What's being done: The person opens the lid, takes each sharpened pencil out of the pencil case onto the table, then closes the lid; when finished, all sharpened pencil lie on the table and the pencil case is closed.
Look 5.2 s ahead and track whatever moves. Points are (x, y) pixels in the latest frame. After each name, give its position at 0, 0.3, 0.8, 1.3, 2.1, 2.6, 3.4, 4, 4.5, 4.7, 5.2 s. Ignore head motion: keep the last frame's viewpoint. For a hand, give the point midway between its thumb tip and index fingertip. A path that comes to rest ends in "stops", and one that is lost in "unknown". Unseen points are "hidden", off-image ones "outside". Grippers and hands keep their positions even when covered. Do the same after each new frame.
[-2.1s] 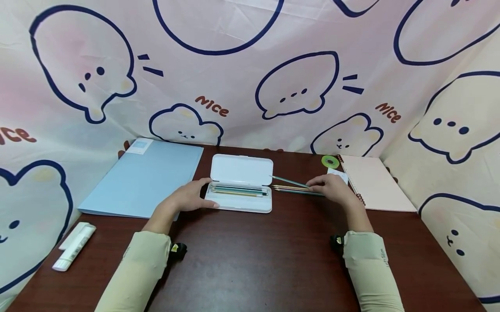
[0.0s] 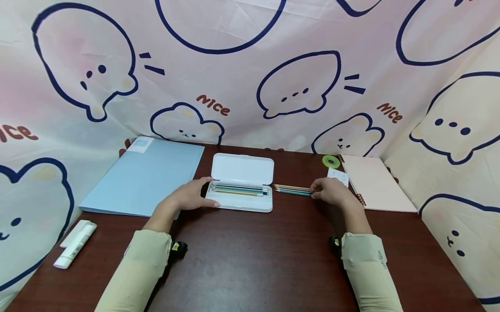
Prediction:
teal pencil: (241, 189) (241, 189) (241, 189) (241, 189) (241, 189) (242, 189) (295, 183) (303, 191) (303, 194) stops
right hand: (307, 195) (303, 196) (291, 190) (254, 189) (245, 197) (251, 191) (302, 186) (313, 191) (312, 195) stops

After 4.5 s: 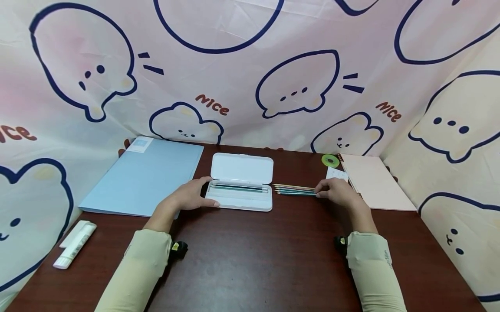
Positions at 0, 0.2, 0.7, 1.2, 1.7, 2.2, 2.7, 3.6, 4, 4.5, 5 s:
yellow pencil: hidden hidden hidden hidden hidden (238, 189) (242, 187) (300, 191) (303, 195) stops
right hand: (311, 194) (311, 195) (310, 194) (297, 185) (255, 189) (246, 197) (255, 189) (310, 193) (311, 196) stops

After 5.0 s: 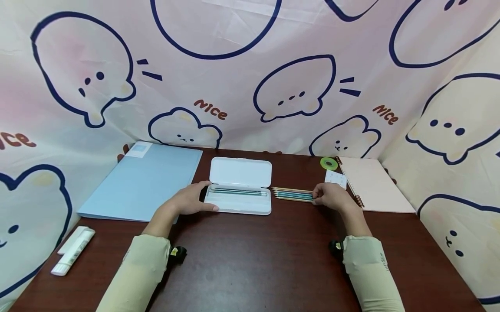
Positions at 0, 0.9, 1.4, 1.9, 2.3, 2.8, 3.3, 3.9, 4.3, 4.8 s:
teal pencil: (238, 193) (238, 193) (238, 193) (237, 196) (238, 199) (239, 197) (268, 187) (301, 191) (302, 199) (302, 200)
right hand: (309, 200) (287, 183) (252, 186) (246, 198) (249, 200) (251, 196) (280, 189) (312, 195) (312, 198) (313, 201)

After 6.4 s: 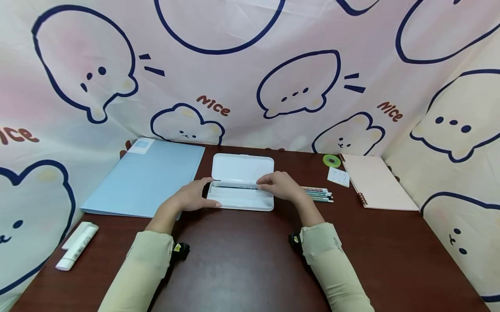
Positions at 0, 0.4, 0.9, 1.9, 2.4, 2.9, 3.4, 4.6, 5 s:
dark and white patterned pencil: (239, 187) (240, 188) (239, 190) (241, 197) (244, 195) (283, 193) (305, 197) stops
right hand: (252, 185) (253, 186) (250, 189) (252, 201) (255, 196) (293, 195) (318, 200) (311, 194) (292, 179)

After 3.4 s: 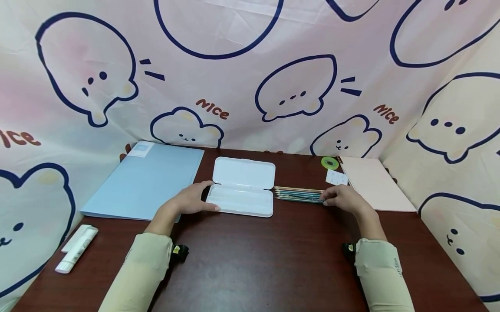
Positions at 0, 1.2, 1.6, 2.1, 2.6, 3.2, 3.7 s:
white plastic pencil case: (242, 188) (242, 188) (242, 188) (242, 188) (241, 186) (240, 197) (240, 198)
left hand: (212, 195) (212, 195) (212, 195) (212, 195) (211, 196) (211, 195) (214, 184)
right hand: (317, 201) (309, 195) (291, 181) (266, 168) (267, 161) (255, 189) (250, 197)

